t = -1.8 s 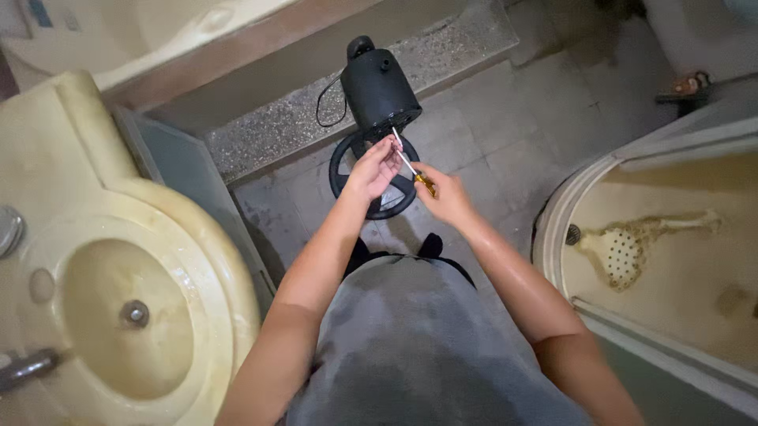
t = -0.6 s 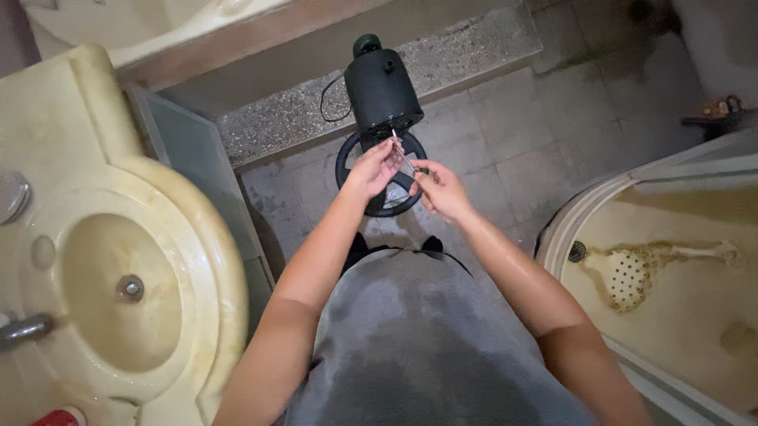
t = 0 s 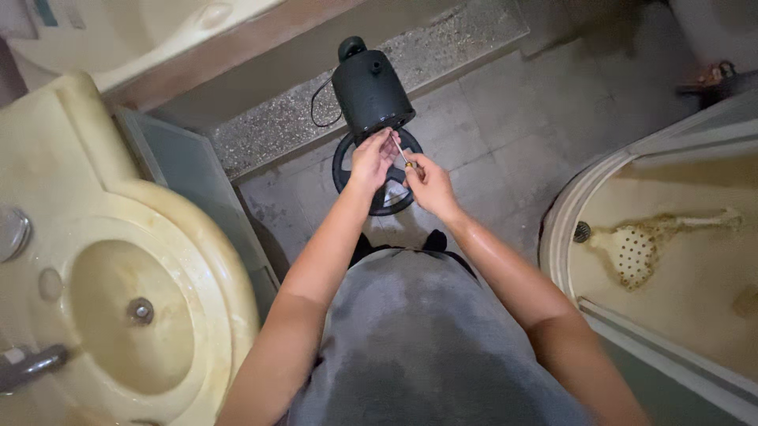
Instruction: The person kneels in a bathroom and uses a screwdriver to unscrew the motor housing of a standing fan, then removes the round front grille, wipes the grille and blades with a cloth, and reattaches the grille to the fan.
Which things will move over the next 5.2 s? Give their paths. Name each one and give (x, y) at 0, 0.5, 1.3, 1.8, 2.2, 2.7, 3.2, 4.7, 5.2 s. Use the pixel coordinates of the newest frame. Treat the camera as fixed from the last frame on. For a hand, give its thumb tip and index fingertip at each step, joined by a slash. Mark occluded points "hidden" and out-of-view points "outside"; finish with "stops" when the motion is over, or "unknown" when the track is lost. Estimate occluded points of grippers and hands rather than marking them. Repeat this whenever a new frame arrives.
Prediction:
yellow-handled screwdriver: (407, 162) (408, 156) (393, 154) (389, 159) (386, 159) (382, 159) (380, 158) (390, 150) (393, 143)
left hand: (387, 125)/(392, 123) (390, 120)/(393, 120) (376, 117)/(380, 119) (371, 119)/(372, 122) (366, 122)/(369, 122) (363, 120)/(363, 121) (363, 118)/(364, 121) (386, 121)/(386, 114) (388, 121)/(390, 116)
right hand: (406, 167)/(402, 155) (406, 164)/(402, 151) (392, 157)/(386, 144) (387, 156)/(388, 162) (380, 161)/(386, 163) (381, 153)/(375, 165) (380, 152)/(379, 164) (390, 139)/(382, 152) (391, 140)/(396, 149)

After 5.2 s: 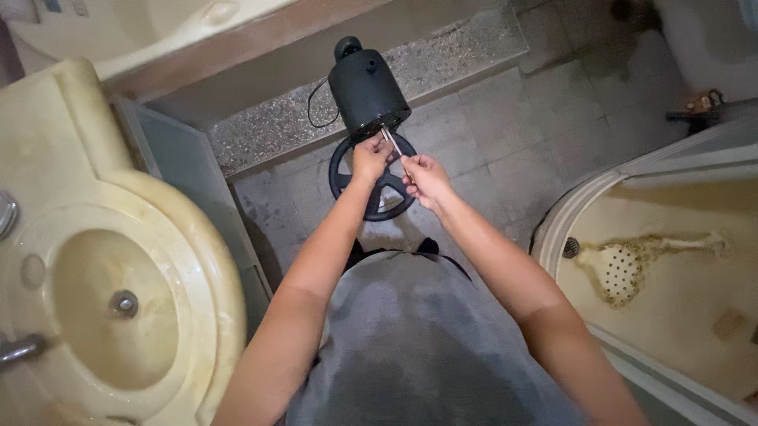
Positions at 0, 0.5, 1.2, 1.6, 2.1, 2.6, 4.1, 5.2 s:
yellow-handled screwdriver: (400, 155) (402, 157) (407, 156) (408, 159) (417, 156) (423, 155) (424, 159) (415, 145)
left hand: (397, 132)/(399, 127) (401, 133)/(405, 128) (403, 133)/(407, 131) (410, 136)/(411, 136) (416, 135)/(420, 134) (420, 135)/(422, 134) (423, 138)/(425, 133) (418, 137)/(418, 144)
right hand: (399, 152)/(403, 161) (391, 159)/(400, 162) (400, 153)/(402, 161) (410, 156)/(401, 161) (416, 155)/(416, 162) (413, 155)/(420, 159) (417, 160)/(424, 164) (419, 141)/(414, 134)

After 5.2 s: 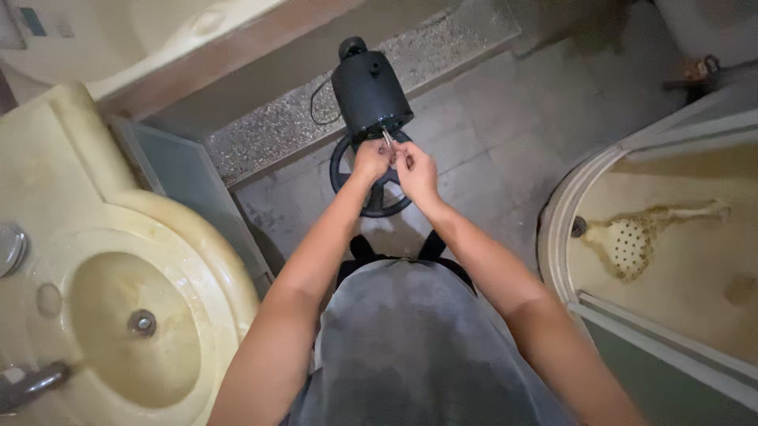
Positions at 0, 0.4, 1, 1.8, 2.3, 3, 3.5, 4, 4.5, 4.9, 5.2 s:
yellow-handled screwdriver: (393, 153) (397, 156) (397, 154) (378, 165) (246, 369) outside outside (203, 397) (318, 260) (388, 212) (411, 207)
small metal screw: hidden hidden hidden hidden hidden hidden hidden (200, 423) (302, 275) (353, 211) (378, 186)
left hand: (398, 143)/(399, 149) (401, 147)/(400, 153) (400, 143)/(397, 148) (365, 201)/(360, 204) (267, 388)/(266, 386) outside outside outside (303, 286)/(298, 282) (362, 207)/(364, 207) (375, 186)/(378, 182)
right hand: (396, 149)/(392, 142) (398, 149)/(392, 145) (396, 141)/(390, 137) (385, 173)/(376, 162) (252, 371)/(250, 362) outside outside (205, 414)/(212, 407) (306, 274)/(310, 273) (391, 225)/(386, 219) (418, 224)/(405, 202)

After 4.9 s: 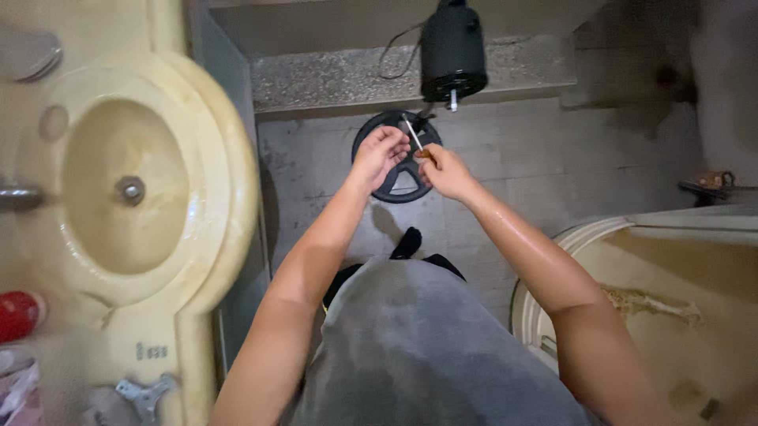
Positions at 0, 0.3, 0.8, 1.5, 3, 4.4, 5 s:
yellow-handled screwdriver: (420, 148) (448, 145) (429, 135) (417, 134) (446, 143) (449, 136) (451, 132)
small metal screw: (390, 130) (423, 118) (406, 104) (402, 100) hidden hidden hidden
left hand: (401, 130)/(402, 131) (420, 116)/(424, 114) (402, 100)/(408, 100) (400, 94)/(409, 97) (449, 102)/(451, 106) (452, 95)/(454, 101) (451, 89)/(453, 92)
right hand: (418, 161)/(414, 156) (449, 164)/(444, 140) (428, 148)/(425, 124) (414, 146)/(415, 123) (440, 147)/(441, 134) (446, 136)/(449, 121) (443, 135)/(451, 138)

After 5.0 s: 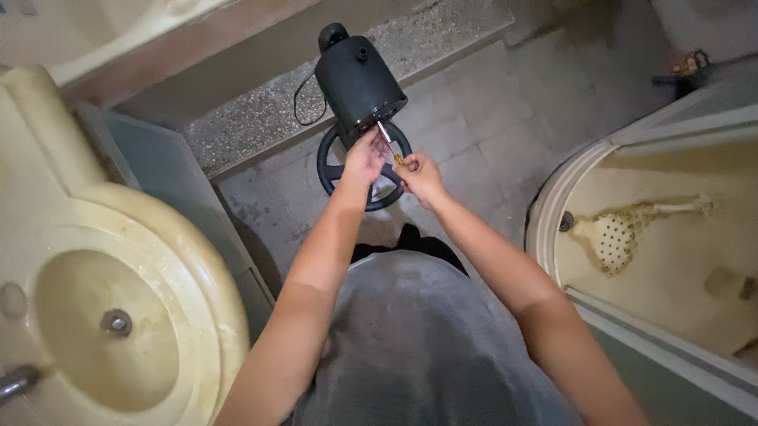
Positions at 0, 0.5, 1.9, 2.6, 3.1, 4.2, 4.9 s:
left hand: (378, 115)/(382, 116) (379, 119)/(381, 115) (384, 117)/(386, 112) (374, 135)/(369, 127) (355, 121)/(308, 62) (362, 142)/(349, 64) (362, 146)/(351, 67)

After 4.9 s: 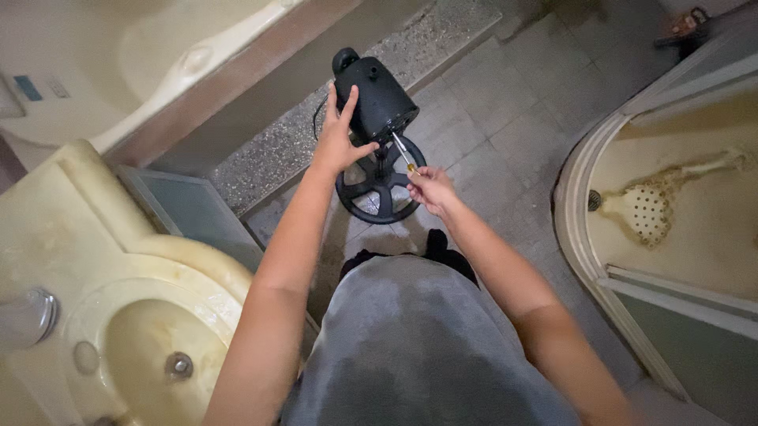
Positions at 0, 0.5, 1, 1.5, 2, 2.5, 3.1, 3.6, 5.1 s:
left hand: (378, 152)/(356, 81) (379, 150)/(357, 79) (377, 151)/(354, 79) (376, 151)/(353, 79) (375, 154)/(352, 84) (375, 151)/(353, 79) (378, 146)/(350, 73) (371, 147)/(357, 73) (371, 160)/(344, 117)
right hand: (404, 167)/(406, 172) (405, 164)/(410, 168) (414, 159)/(405, 170) (405, 161)/(408, 168) (405, 163)/(407, 169) (407, 156)/(401, 166) (403, 158)/(402, 145) (400, 151)/(395, 146) (410, 174)/(402, 164)

